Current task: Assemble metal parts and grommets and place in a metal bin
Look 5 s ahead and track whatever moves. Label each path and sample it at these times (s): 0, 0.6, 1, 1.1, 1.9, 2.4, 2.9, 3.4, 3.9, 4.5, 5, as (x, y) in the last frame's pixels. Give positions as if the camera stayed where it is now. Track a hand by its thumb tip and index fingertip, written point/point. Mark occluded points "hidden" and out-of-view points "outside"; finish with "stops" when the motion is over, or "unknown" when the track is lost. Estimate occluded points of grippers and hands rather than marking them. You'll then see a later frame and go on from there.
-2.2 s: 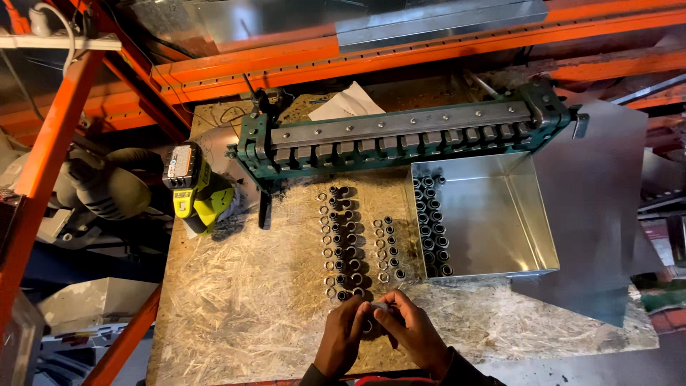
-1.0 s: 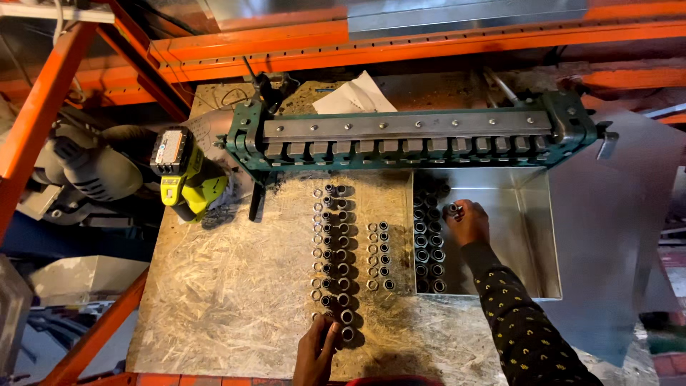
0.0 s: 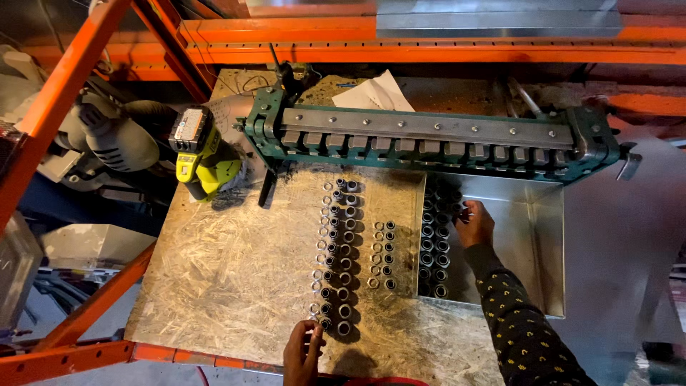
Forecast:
thin metal locknut: hidden (312, 321) (312, 321) (312, 321) (317, 320) (314, 324) (308, 330) (310, 344) (301, 349) (303, 335) (311, 332)
threaded gland body with black grommet: (326, 324) (326, 324) (326, 324) (326, 324) (326, 322) (329, 322) (323, 328) (325, 341) (315, 346) (315, 335) (323, 331)
left hand: (318, 326)/(323, 329) (305, 326)/(304, 324) (312, 328)/(309, 322) (316, 329)/(312, 323) (315, 326)/(310, 326) (312, 325)/(318, 313) (309, 329)/(314, 318) (305, 353)/(310, 336) (282, 360)/(297, 347) (297, 339)/(295, 330) (309, 339)/(304, 308)
right hand: (454, 216)/(463, 203) (450, 227)/(458, 220) (360, 310)/(359, 301) (341, 336)/(338, 322) (329, 336)/(323, 328) (330, 333)/(329, 312) (323, 339)/(320, 322) (335, 330)/(325, 330) (329, 331)/(323, 343) (329, 325)/(317, 338) (335, 322)/(327, 334)

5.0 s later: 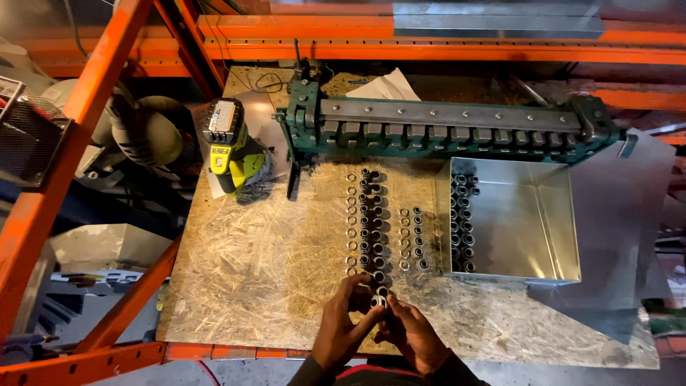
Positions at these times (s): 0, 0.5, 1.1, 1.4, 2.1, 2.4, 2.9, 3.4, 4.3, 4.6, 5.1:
left hand: (381, 307)/(371, 280) (377, 302)/(372, 282) (381, 302)/(378, 293) (374, 306)/(380, 291) (384, 302)/(380, 285) (365, 305)/(381, 284) (371, 299)/(377, 282) (381, 302)/(377, 290) (380, 300)/(376, 291) (374, 304)/(381, 294) (379, 309)/(378, 305)
right hand: (390, 296)/(381, 309) (390, 292)/(380, 303) (389, 293)/(380, 304) (390, 292)/(381, 301) (390, 291)/(379, 302) (390, 291)/(381, 300) (390, 290)/(383, 299) (386, 291)/(379, 303) (384, 292)/(375, 304) stops

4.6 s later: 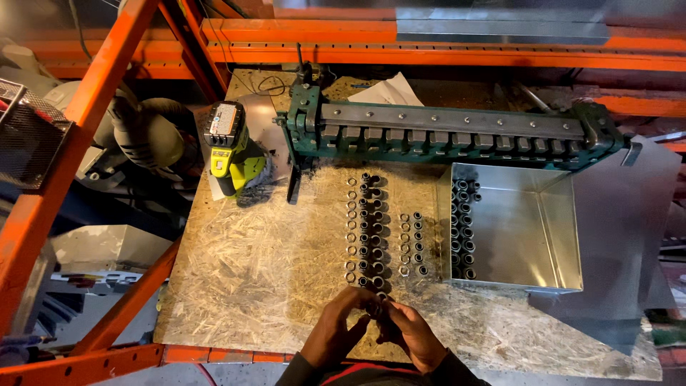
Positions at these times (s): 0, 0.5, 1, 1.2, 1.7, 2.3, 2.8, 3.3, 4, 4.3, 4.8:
thin metal locknut: (375, 308) (376, 313) (378, 312) (367, 308) (351, 310) (358, 315) (362, 316) (368, 317) (374, 313) (374, 308) (373, 303)
threaded gland body with black grommet: (377, 309) (371, 313) (380, 313) (374, 310) (357, 311) (365, 314) (367, 315) (372, 317) (377, 312) (378, 306) (376, 301)
domed metal cap nut: (382, 297) (382, 297) (382, 297) (382, 297) (380, 314) (379, 315) (375, 316) (382, 317) (384, 308) (383, 302) (380, 296)
left hand: (371, 312)/(378, 302) (376, 317)/(375, 313) (384, 319)/(379, 305) (369, 314)/(368, 301) (352, 313)/(350, 306) (359, 318)/(359, 307) (365, 319)/(364, 308) (376, 324)/(371, 310) (373, 317)/(372, 302) (374, 312)/(372, 299) (371, 305)/(371, 293)
right hand: (383, 299)/(370, 305) (382, 303)/(370, 310) (387, 304)/(383, 315) (393, 307)/(386, 312) (396, 335)/(379, 316) (377, 327)/(379, 308) (374, 327)/(375, 305) (383, 317)/(381, 314) (414, 302)/(393, 296) (394, 318)/(392, 292) (393, 314)/(396, 279)

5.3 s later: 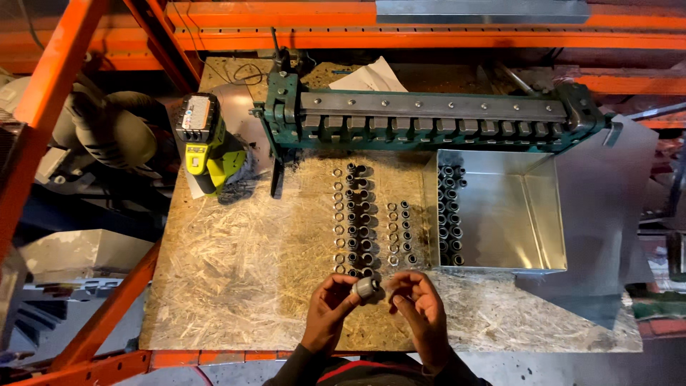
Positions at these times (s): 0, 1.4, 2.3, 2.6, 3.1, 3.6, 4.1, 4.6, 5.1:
thin metal locknut: (358, 292) (375, 292) (373, 292) (373, 294) hidden hidden hidden hidden hidden
threaded gland body with black grommet: (361, 289) (381, 291) (378, 291) (378, 294) (398, 293) (484, 232) (474, 203) (463, 198) (463, 194)
domed metal cap nut: (367, 286) (390, 292) (386, 293) (384, 295) (402, 293) (484, 230) (473, 201) (462, 195) (463, 194)
left hand: (358, 296)/(356, 283) (380, 295)/(378, 282) (379, 299)/(377, 286) (380, 304)/(376, 287) (400, 307)/(400, 292) (349, 267)/(350, 262) (333, 293)/(334, 289) (321, 303)/(321, 299) (323, 305)/(322, 297)
right hand: (396, 296)/(393, 280) (389, 295)/(391, 298) (383, 306)/(385, 289) (384, 300)/(385, 292) (405, 292)/(394, 292) (461, 235)/(474, 226) (465, 207)/(472, 199) (455, 202)/(461, 193) (462, 206)/(472, 196)

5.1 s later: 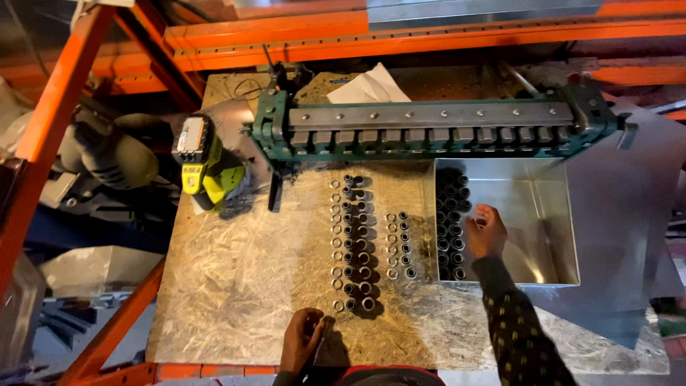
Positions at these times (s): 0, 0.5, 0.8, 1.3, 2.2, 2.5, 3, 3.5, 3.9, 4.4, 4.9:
thin metal locknut: (339, 306) (339, 306) (339, 306) (339, 306) (334, 308) (328, 318) (343, 322) (358, 333) (351, 332) (345, 332) (342, 330)
threaded gland body with black grommet: (350, 305) (350, 305) (350, 305) (350, 305) (348, 311) (352, 313) (355, 324) (366, 332) (359, 331) (354, 330) (351, 328)
left hand: (321, 322)/(320, 314) (328, 322)/(327, 315) (330, 322)/(329, 314) (338, 317)/(335, 312) (336, 311)/(330, 313) (331, 316)/(331, 318) (341, 323)/(348, 314) (356, 338)/(358, 323) (349, 335)/(353, 319) (346, 335)/(351, 323) (343, 332)/(347, 319)
right hand: (465, 217)/(475, 206) (387, 300)/(383, 290) (367, 316)/(363, 305) (357, 318)/(350, 302) (351, 315)/(344, 299) (350, 320)/(347, 308) (356, 332)/(354, 316) (368, 315)/(365, 333) (364, 328)/(362, 327) (359, 331)/(354, 327) (356, 329)/(356, 326)

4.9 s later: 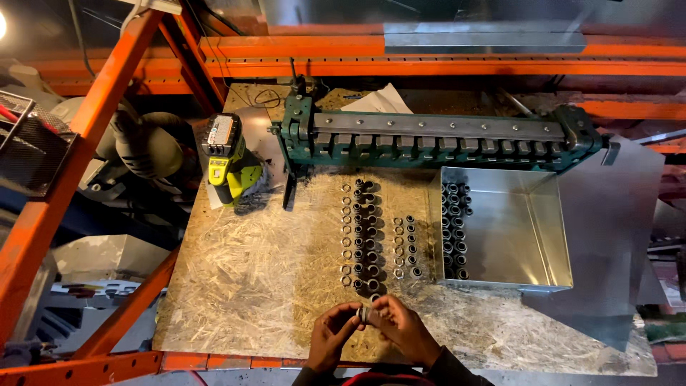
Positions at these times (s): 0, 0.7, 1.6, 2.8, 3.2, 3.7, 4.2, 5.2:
thin metal locknut: (359, 314) (358, 317) (360, 320) (354, 319) (354, 316) (357, 319) (338, 311) (337, 314)
threaded gland body with black grommet: (366, 315) (364, 318) (365, 321) (360, 320) (359, 318) (355, 319) (346, 312) (341, 314)
domed metal cap nut: (375, 298) (375, 298) (375, 298) (375, 298) (375, 298) (375, 298) (378, 301) (346, 312)
left hand: (359, 318)/(362, 307) (358, 318)/(361, 309) (358, 319)/(361, 309) (353, 319)/(352, 309) (352, 317)/(348, 305) (356, 322)/(358, 310) (341, 313)/(341, 305) (336, 313)/(341, 311)
right hand: (372, 314)/(370, 314) (368, 321)/(369, 321) (367, 315)/(367, 324) (362, 324)/(362, 323) (362, 320)/(363, 321) (364, 311)/(361, 335) (376, 314)/(375, 300) (350, 324)/(348, 306)

